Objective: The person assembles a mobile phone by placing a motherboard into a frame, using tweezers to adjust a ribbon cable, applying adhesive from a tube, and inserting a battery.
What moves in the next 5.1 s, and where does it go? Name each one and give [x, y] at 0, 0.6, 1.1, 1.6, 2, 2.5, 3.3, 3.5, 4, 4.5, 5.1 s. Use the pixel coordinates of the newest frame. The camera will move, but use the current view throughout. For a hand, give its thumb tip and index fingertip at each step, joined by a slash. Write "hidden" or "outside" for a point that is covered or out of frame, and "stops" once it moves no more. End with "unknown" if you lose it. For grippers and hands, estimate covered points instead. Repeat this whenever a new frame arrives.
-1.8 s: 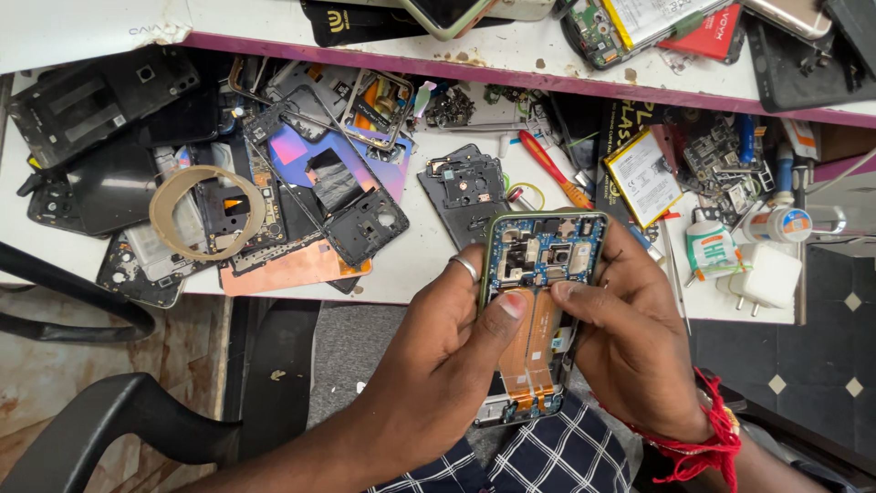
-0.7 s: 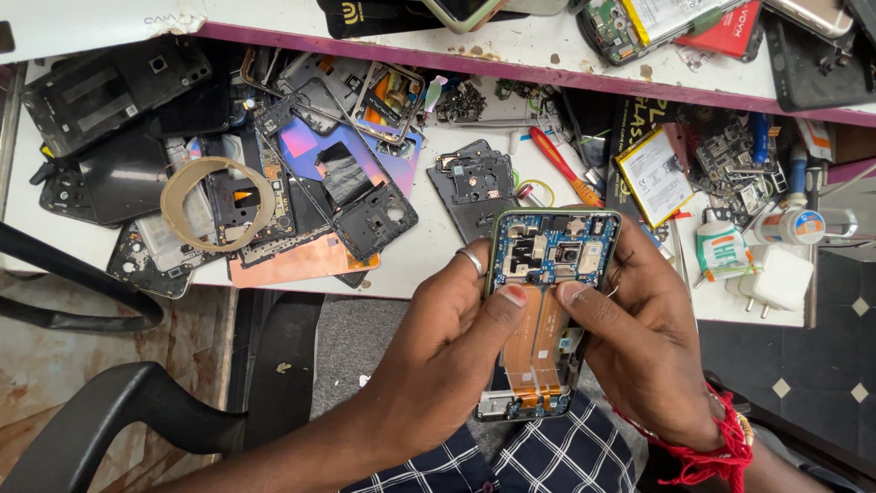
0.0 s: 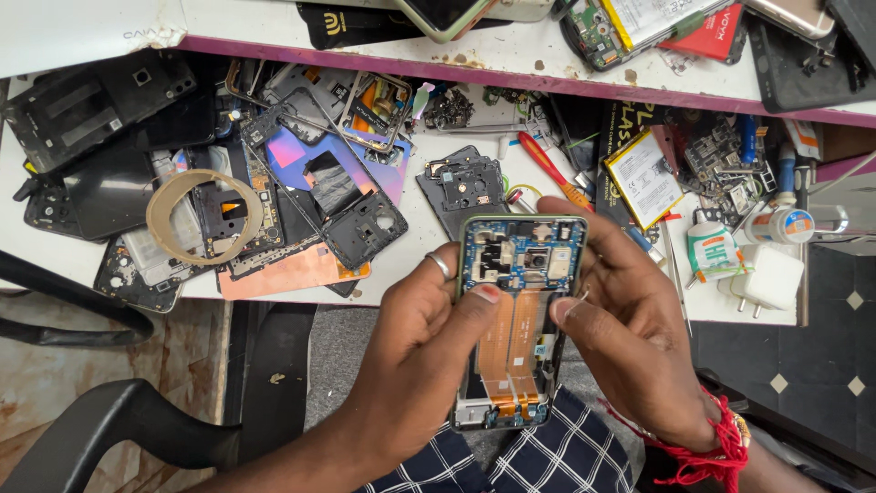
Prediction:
opened green-framed phone with blue motherboard: [513, 322] [498, 328] [496, 330] [482, 318] [488, 318] [495, 320] [492, 314] [495, 312] [491, 310] [490, 311] [470, 327]
left hand: [492, 288]/[520, 264] [478, 286]/[503, 266] [474, 287]/[504, 260] [456, 272]/[485, 245] [463, 276]/[492, 245] [471, 281]/[502, 249] [471, 287]/[486, 263] [470, 290]/[489, 265] [473, 288]/[488, 264] [468, 282]/[484, 261] [489, 283]/[490, 252]
right hand: [558, 308]/[543, 210] [575, 259]/[572, 248] [607, 239]/[575, 249] [545, 299]/[554, 247] [543, 296]/[555, 247] [554, 280]/[562, 244] [553, 274]/[564, 253] [548, 273]/[565, 251] [547, 268]/[558, 249] [552, 264]/[556, 244] [540, 263]/[542, 253]

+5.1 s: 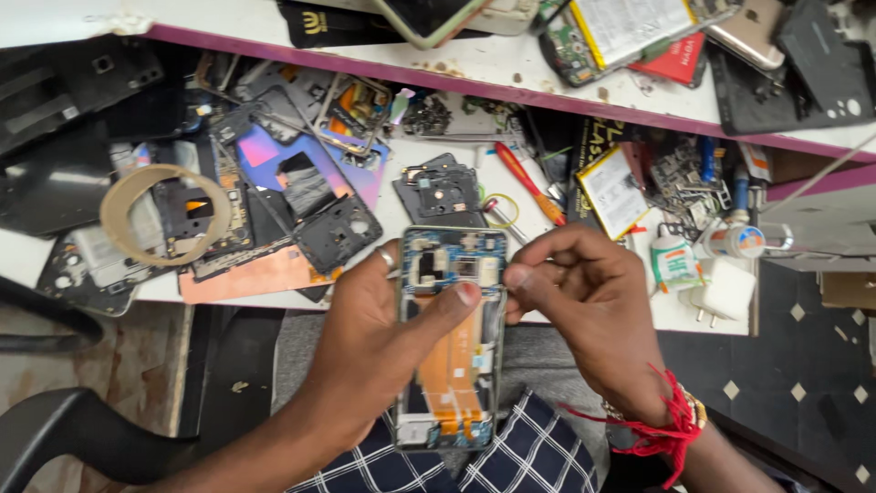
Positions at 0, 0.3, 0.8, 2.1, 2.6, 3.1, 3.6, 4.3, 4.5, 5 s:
opened green-framed phone with blue motherboard: [449, 337] [432, 342] [438, 359] [431, 358] [437, 356] [439, 354] stops
long metal tweezers: hidden [642, 292] [637, 290] [666, 323] [643, 282] [626, 267] [633, 280] [664, 336] stops
left hand: [469, 292]/[470, 262] [460, 291]/[457, 264] [471, 307]/[465, 260] [487, 308]/[469, 273] [492, 310]/[480, 319] [492, 307]/[479, 322] [486, 304]/[489, 313] [474, 304]/[482, 303] [473, 303]/[479, 299] [472, 301]/[477, 291]
right hand: [518, 272]/[520, 262] [655, 248]/[646, 242] [630, 292]/[652, 304] [626, 304]/[670, 299] [630, 281]/[643, 286] [630, 269]/[626, 257] [631, 277]/[637, 276] [643, 325]/[657, 321] [626, 321]/[625, 335] [620, 318]/[623, 325]

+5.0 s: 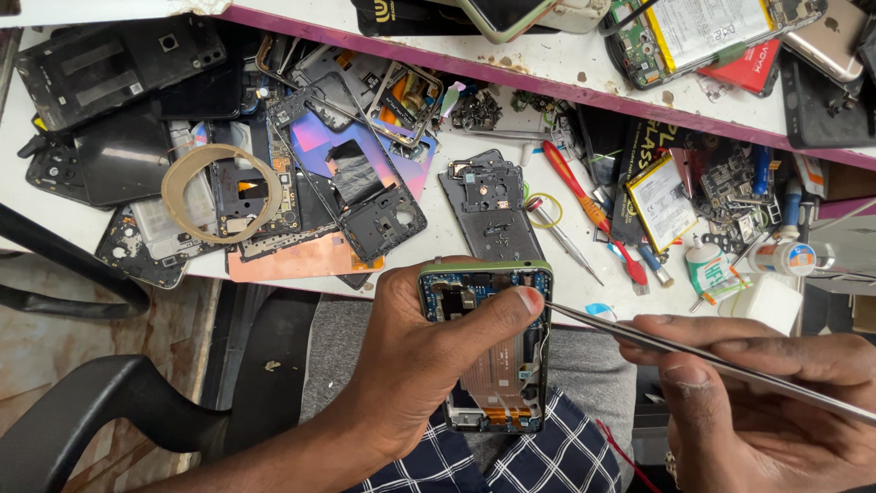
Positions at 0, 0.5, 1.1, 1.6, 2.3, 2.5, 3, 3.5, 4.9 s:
long metal tweezers: [717, 363] [715, 371] [717, 359] [712, 372] [715, 348] [706, 356] [703, 349] [703, 341] [717, 340]
left hand: [529, 303]/[532, 294] [529, 303]/[538, 307] [533, 303]/[536, 306] [528, 306]/[533, 309] [513, 296]/[515, 277] [511, 289]/[513, 271] [514, 287]/[514, 266] [519, 298]/[519, 277] [524, 308]/[521, 271]
right hand: [676, 335]/[678, 343] [678, 331]/[676, 350] [678, 328]/[669, 326] [679, 344]/[673, 352] [690, 336]/[684, 339] [673, 335]/[670, 344] [670, 319]/[692, 324] [674, 309]/[667, 317] [690, 321]/[716, 317]

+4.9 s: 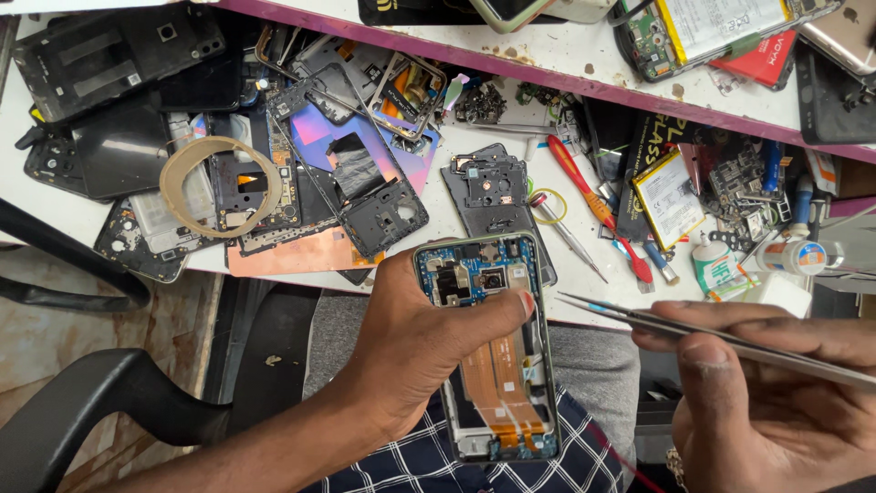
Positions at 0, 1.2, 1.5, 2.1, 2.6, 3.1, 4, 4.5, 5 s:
opened green-framed phone with blue motherboard: [490, 346] [494, 343] [486, 343] [488, 343] [491, 353] [486, 355] [482, 362] stops
long metal tweezers: [725, 342] [721, 339] [717, 337] [714, 338] [687, 283] [661, 256] [594, 247] stops
left hand: [525, 307]/[523, 268] [532, 307]/[521, 275] [528, 311]/[520, 278] [521, 305]/[519, 277] [529, 312]/[528, 289] [516, 312]/[513, 266] [515, 313]/[505, 278] [515, 317]/[509, 283] [518, 321]/[511, 286]
right hand: [697, 323]/[725, 319] [706, 321]/[709, 317] [704, 312]/[702, 331] [689, 322]/[725, 320] [703, 288]/[705, 271] [680, 257]/[687, 198] [634, 300]/[610, 292] [621, 311]/[613, 312] [591, 331]/[582, 312]

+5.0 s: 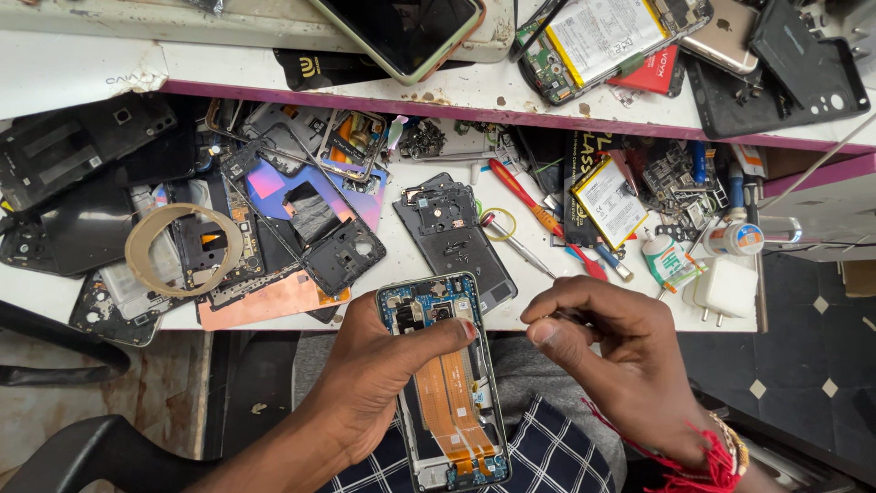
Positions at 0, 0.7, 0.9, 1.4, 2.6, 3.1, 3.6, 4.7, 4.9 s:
opened green-framed phone with blue motherboard: [445, 382] [442, 381] [440, 382] [436, 387] [419, 393] [419, 393] [415, 394] [454, 374] [472, 382]
long metal tweezers: [530, 257] [530, 257] [530, 257] [530, 257] [599, 298] [598, 278] [590, 283] [742, 192] [709, 280]
left hand: [468, 335]/[462, 302] [468, 332]/[466, 306] [468, 333]/[466, 307] [473, 343]/[474, 317] [439, 293]/[455, 288] [443, 312]/[457, 284] [447, 316]/[458, 288] [411, 270]/[467, 274] [423, 273]/[476, 277]
right hand: [538, 333]/[530, 316] [539, 335]/[544, 324] [534, 337]/[537, 332] [565, 271]/[553, 261] [597, 243]/[561, 234] [590, 256]/[538, 261] [559, 271]/[525, 264] [726, 222]/[736, 250] [690, 258]/[704, 280]

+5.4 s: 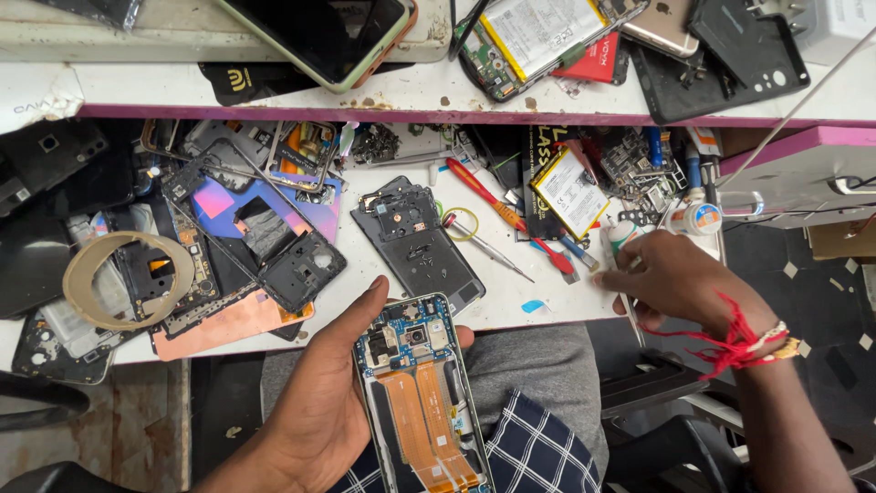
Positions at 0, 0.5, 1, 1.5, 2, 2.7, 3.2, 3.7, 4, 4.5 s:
opened green-framed phone with blue motherboard: [423, 403] [402, 368] [423, 294] [438, 265] [450, 258] [467, 253] stops
long metal tweezers: [626, 289] [612, 270] [612, 270] [612, 270] [612, 270] [612, 270] hidden hidden hidden hidden
white and green adhesive tube: [623, 240] [623, 240] [623, 240] [623, 240] [637, 223] [661, 203] [696, 258] [688, 262] [683, 261] [677, 257]
small white tube cap: hidden hidden hidden hidden hidden hidden [594, 337] [615, 342] [604, 333] [600, 329]
left hand: [377, 274]/[438, 287] [343, 260]/[382, 268] [344, 233]/[370, 240] [399, 244]/[372, 216] [422, 214]/[410, 206] [497, 206]/[488, 196] [608, 348]/[607, 311] [618, 356]/[619, 308] [603, 343]/[609, 303] [604, 341]/[604, 302]
right hand: [594, 280]/[624, 296] [575, 269]/[570, 273] [491, 325]/[470, 298] [496, 307]/[491, 265] [616, 229]/[637, 207] [624, 210]/[622, 177] [694, 234]/[639, 218] [694, 233]/[642, 213] [687, 231]/[635, 216] [682, 229]/[626, 215]

